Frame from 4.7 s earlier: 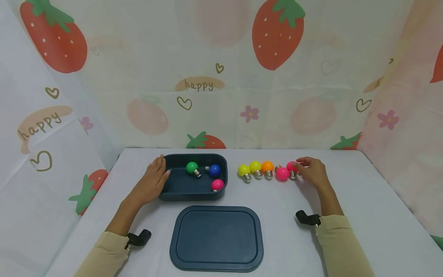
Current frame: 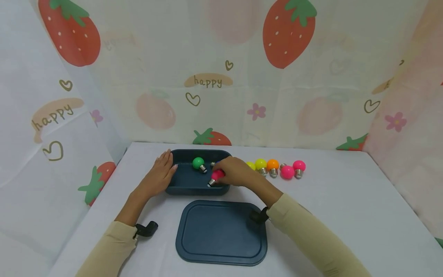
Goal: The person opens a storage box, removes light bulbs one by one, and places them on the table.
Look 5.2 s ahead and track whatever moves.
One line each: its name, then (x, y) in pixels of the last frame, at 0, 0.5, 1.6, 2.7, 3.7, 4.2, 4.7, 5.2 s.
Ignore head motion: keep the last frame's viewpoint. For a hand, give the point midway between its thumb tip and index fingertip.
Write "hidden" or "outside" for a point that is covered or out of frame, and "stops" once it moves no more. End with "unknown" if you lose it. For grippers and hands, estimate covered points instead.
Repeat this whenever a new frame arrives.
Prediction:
pink light bulb: (217, 177) (225, 170) (250, 173) (252, 183) (253, 184) (251, 185) (238, 183) (238, 183)
right hand: (212, 176) (221, 168) (246, 170) (247, 180) (248, 181) (249, 175) (240, 168) (222, 158)

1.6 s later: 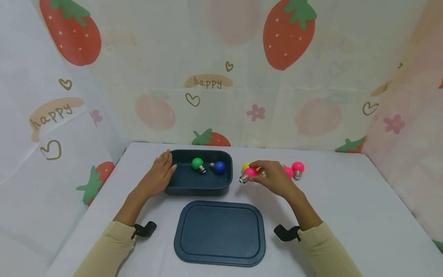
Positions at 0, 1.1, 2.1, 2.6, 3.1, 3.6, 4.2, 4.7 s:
pink light bulb: (249, 174) (251, 184) (252, 185) (250, 186) (238, 184) stops
right hand: (245, 171) (247, 181) (247, 182) (249, 176) (239, 169) (221, 159) (211, 162) (213, 166)

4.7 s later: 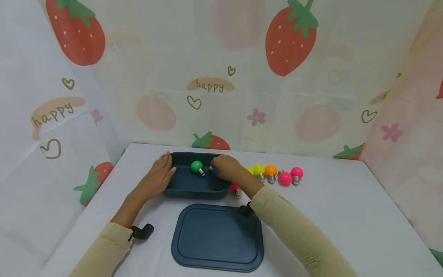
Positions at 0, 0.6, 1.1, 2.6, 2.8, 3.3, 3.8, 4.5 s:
blue light bulb: (215, 172) (213, 174) (212, 171) (242, 176) (246, 177) (252, 179) (254, 182) (255, 188)
right hand: (212, 168) (209, 172) (207, 169) (237, 173) (241, 175) (246, 177) (248, 180) (247, 184)

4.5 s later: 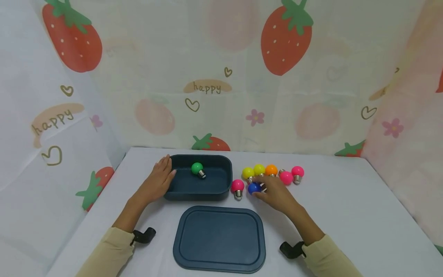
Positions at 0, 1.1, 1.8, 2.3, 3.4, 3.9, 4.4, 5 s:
blue light bulb: (255, 189) (253, 192) (246, 192) stops
right hand: (247, 184) (245, 188) (242, 185) (230, 182) (199, 168) (194, 167) stops

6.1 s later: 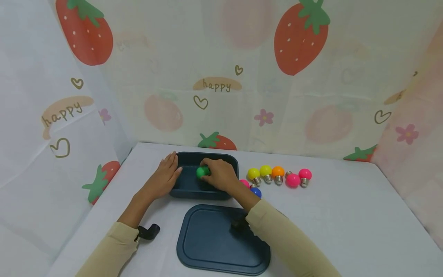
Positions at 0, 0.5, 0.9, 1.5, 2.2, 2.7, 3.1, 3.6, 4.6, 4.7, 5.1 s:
green light bulb: (202, 172) (203, 171) (208, 172) (215, 174) (231, 180) (242, 181) (247, 181) (253, 179) (261, 180) (262, 180) (265, 180)
right hand: (199, 169) (202, 168) (205, 168) (212, 170) (226, 174) (237, 177) (242, 176) (247, 175) (256, 175) (257, 175) (260, 175)

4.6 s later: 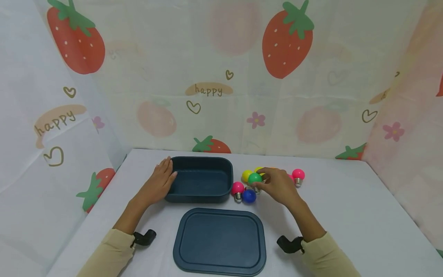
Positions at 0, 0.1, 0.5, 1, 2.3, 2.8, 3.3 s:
green light bulb: (255, 181) (255, 181) (259, 181) (261, 183) (263, 190) stops
right hand: (250, 176) (251, 176) (254, 176) (256, 178) (257, 184) stops

